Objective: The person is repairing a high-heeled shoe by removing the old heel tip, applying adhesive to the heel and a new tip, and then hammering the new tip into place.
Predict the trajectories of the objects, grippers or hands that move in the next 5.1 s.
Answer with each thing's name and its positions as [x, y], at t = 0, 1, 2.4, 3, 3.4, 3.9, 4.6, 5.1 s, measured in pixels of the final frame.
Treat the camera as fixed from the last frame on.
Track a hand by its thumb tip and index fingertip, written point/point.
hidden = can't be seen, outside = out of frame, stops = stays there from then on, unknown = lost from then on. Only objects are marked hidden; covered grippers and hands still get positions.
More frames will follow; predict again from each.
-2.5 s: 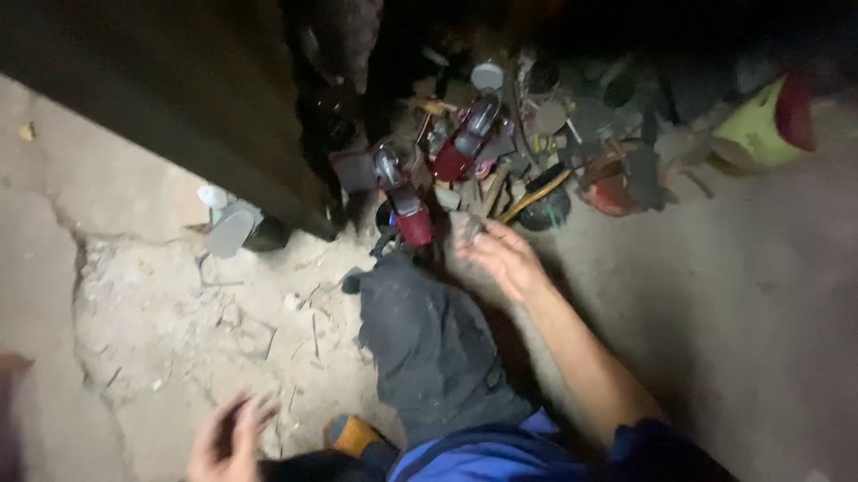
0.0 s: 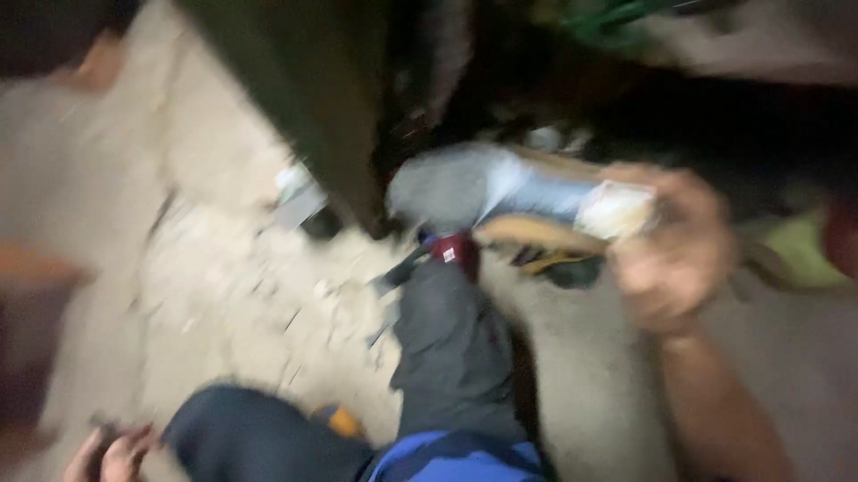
tan high-heeled shoe with black sole: [523, 201] outside outside outside [253, 449] [267, 445] [266, 481] outside
small dark rubber heel tip: [105, 442] [209, 479] [215, 453] [222, 473] [275, 417] [294, 424] [260, 427] outside
left hand: [122, 454]/[100, 444] outside/[184, 472] outside/[148, 458] outside/[235, 460] [284, 479]/[247, 432] [300, 481]/[262, 431] [273, 480]/[272, 420] outside
right hand: [625, 248]/[615, 189] [248, 474]/[217, 446] [241, 443]/[210, 424] [242, 447]/[211, 437] [276, 461]/[246, 402] [281, 445]/[272, 408] [258, 473]/[239, 405] outside

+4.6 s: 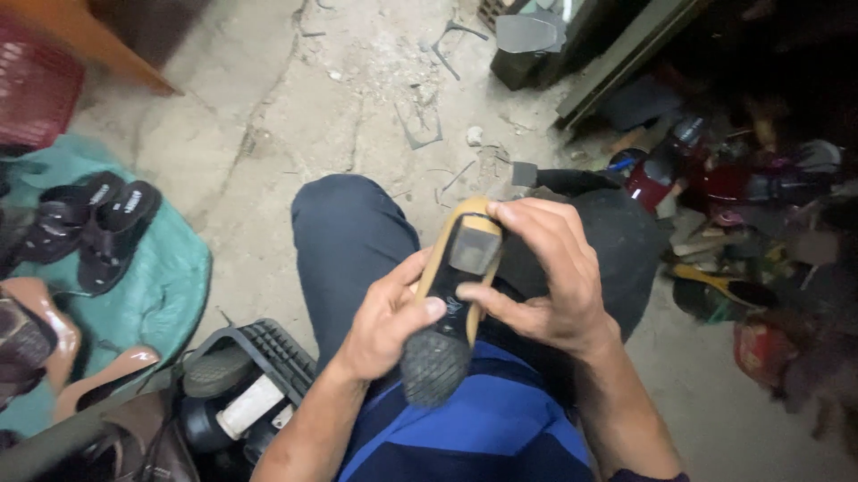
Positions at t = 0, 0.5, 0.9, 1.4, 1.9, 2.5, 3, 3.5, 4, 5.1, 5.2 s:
tan high-heeled shoe with black sole: [453, 301] [392, 340] [388, 341] [390, 307] [426, 283] [451, 292] [525, 293] [527, 294] [507, 347] [483, 315] [486, 315]
small dark rubber heel tip: [473, 249] [418, 296] [417, 299] [409, 255] [454, 266] [461, 270] [517, 332] [527, 314] [498, 315] [486, 233] [490, 235]
left hand: [450, 302]/[462, 243] [374, 334]/[427, 298] [375, 337]/[424, 299] [382, 308]/[399, 255] [429, 318]/[405, 243] [440, 318]/[435, 250] [509, 347]/[483, 252] [525, 326]/[511, 251] [485, 319]/[523, 279] [466, 248]/[476, 224] [467, 260]/[467, 227]
right hand: [462, 293]/[493, 219] [441, 322]/[399, 268] [438, 320]/[401, 273] [436, 282]/[414, 219] [446, 287]/[459, 237] [459, 281]/[472, 246] [540, 365]/[559, 329] [530, 330]/[565, 293] [541, 344]/[525, 269] [496, 269]/[493, 208] [491, 275]/[497, 210]

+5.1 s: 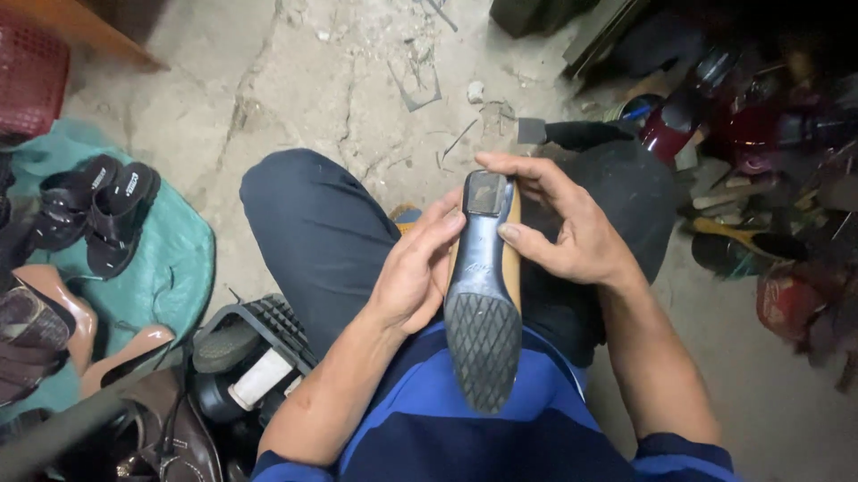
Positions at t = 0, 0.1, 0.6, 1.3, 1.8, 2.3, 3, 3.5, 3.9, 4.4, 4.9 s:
tan high-heeled shoe with black sole: [485, 281] [489, 281] [493, 286] [509, 274] [513, 276] [513, 280] [507, 288] [526, 274] [512, 271] [512, 259] [582, 240]
small dark rubber heel tip: [485, 193] [491, 195] [516, 265] [534, 318] [538, 287] [535, 295] [503, 315] [540, 324] [529, 315] [540, 225] [647, 272]
left hand: [464, 210]/[476, 184] [466, 224]/[468, 189] [485, 286]/[475, 199] [494, 315]/[484, 229] [505, 293]/[495, 209] [503, 297]/[496, 216] [514, 333]/[498, 230] [541, 342]/[490, 232] [529, 327]/[480, 235] [514, 274]/[468, 180] [513, 275]/[501, 196]
right hand: [496, 230]/[491, 164] [491, 238]/[495, 166] [506, 284]/[529, 241] [518, 348]/[534, 251] [534, 306]/[564, 269] [534, 309]/[555, 275] [533, 339]/[530, 293] [589, 343]/[569, 244] [537, 330]/[549, 242] [562, 213]/[528, 165] [581, 269]/[614, 186]

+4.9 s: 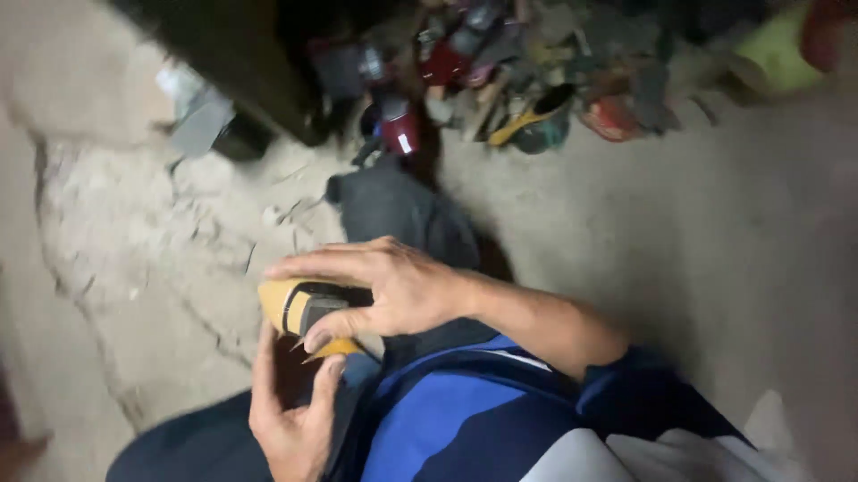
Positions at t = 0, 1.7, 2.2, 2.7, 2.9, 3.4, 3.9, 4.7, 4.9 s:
tan high-heeled shoe with black sole: [315, 308] [388, 227] [388, 227] [388, 227] [388, 227] [356, 240] [329, 242] [315, 254] [315, 252]
small dark rubber heel tip: [322, 316] [431, 192] [435, 187] [435, 187] [435, 187] [409, 222] [385, 244] [379, 251] [379, 249]
wooden-handled hammer: hidden hidden [648, 91] [484, 205] [309, 374] [260, 373] [310, 319] [318, 300] [300, 288]
left hand: [331, 358]/[269, 318] [357, 281]/[332, 234] [329, 277]/[299, 239] [441, 302]/[398, 241] [373, 352]/[371, 330] [314, 379]/[300, 385] [321, 350]/[316, 316] [336, 300]/[340, 304] [318, 307]/[324, 310]
right hand: [315, 339]/[273, 271] [628, 100]/[632, 80] [661, 78]/[647, 82] [484, 286]/[470, 279] [416, 353]/[416, 335] [401, 242]/[398, 189] [378, 268]/[377, 226] [364, 271]/[355, 234] [363, 274]/[359, 233]

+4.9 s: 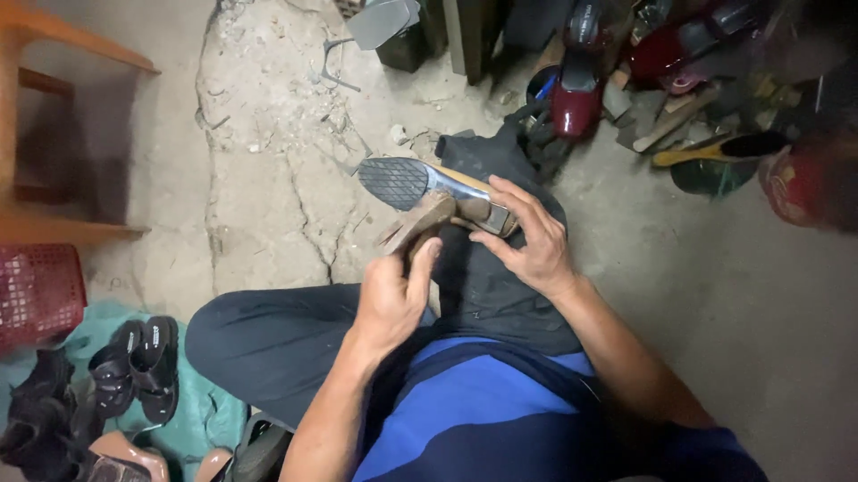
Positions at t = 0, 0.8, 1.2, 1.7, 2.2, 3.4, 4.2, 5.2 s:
tan high-heeled shoe with black sole: [436, 191] [437, 193] [440, 194] [438, 199] [451, 190] [443, 191] [460, 188] [361, 206]
small dark rubber heel tip: [495, 217] [487, 217] [491, 219] [494, 224] [506, 218] [501, 217] hidden [451, 181]
wooden-handled hammer: [421, 225] [447, 281] [463, 272] [436, 296] [454, 249] [463, 294] [447, 256] [269, 304]
left hand: [432, 252]/[430, 255] [468, 279]/[470, 255] [467, 292]/[464, 269] [457, 292]/[461, 273] [466, 261]/[465, 247] [469, 274]/[472, 256] [457, 261]/[458, 252] [292, 305]/[273, 295]
right hand: [471, 234]/[490, 196] [487, 246]/[495, 184] [485, 230]/[493, 188] [489, 228]/[491, 196] [497, 228]/[504, 200] [494, 229]/[499, 201] [507, 226]/[511, 197] [431, 238]/[440, 175]

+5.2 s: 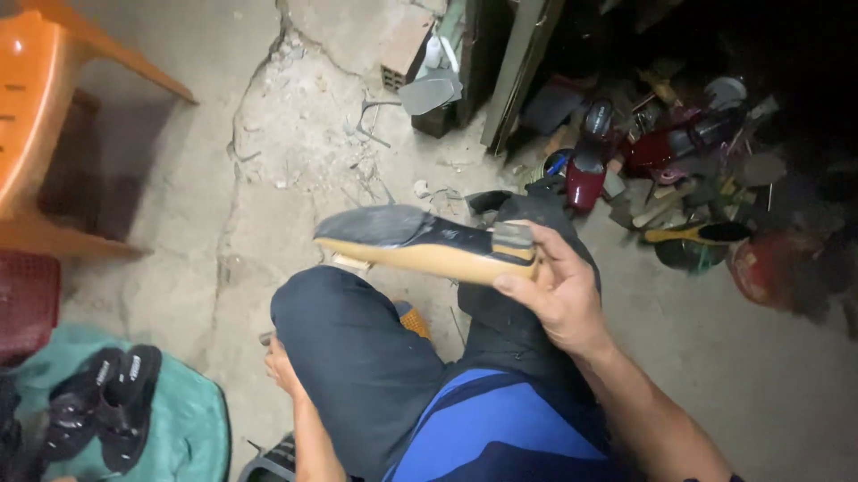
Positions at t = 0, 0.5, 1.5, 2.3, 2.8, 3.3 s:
tan high-heeled shoe with black sole: [429, 248] [381, 287] [394, 385] [389, 400] [444, 324] [484, 294]
small dark rubber heel tip: [512, 234] [492, 261] [498, 351] [503, 359] [451, 307] [462, 283]
wooden-handled hammer: [268, 341] [271, 346] [283, 370] hidden hidden hidden
left hand: [294, 344]/[274, 332] [282, 330]/[281, 300] [436, 388]/[390, 332] [418, 380]/[405, 328] [433, 336]/[432, 324] [495, 360]/[495, 347]
right hand: [500, 281]/[509, 228] [487, 318]/[486, 245] [493, 394]/[484, 301] [498, 398]/[484, 302] [459, 372]/[485, 273] [472, 331]/[506, 262]

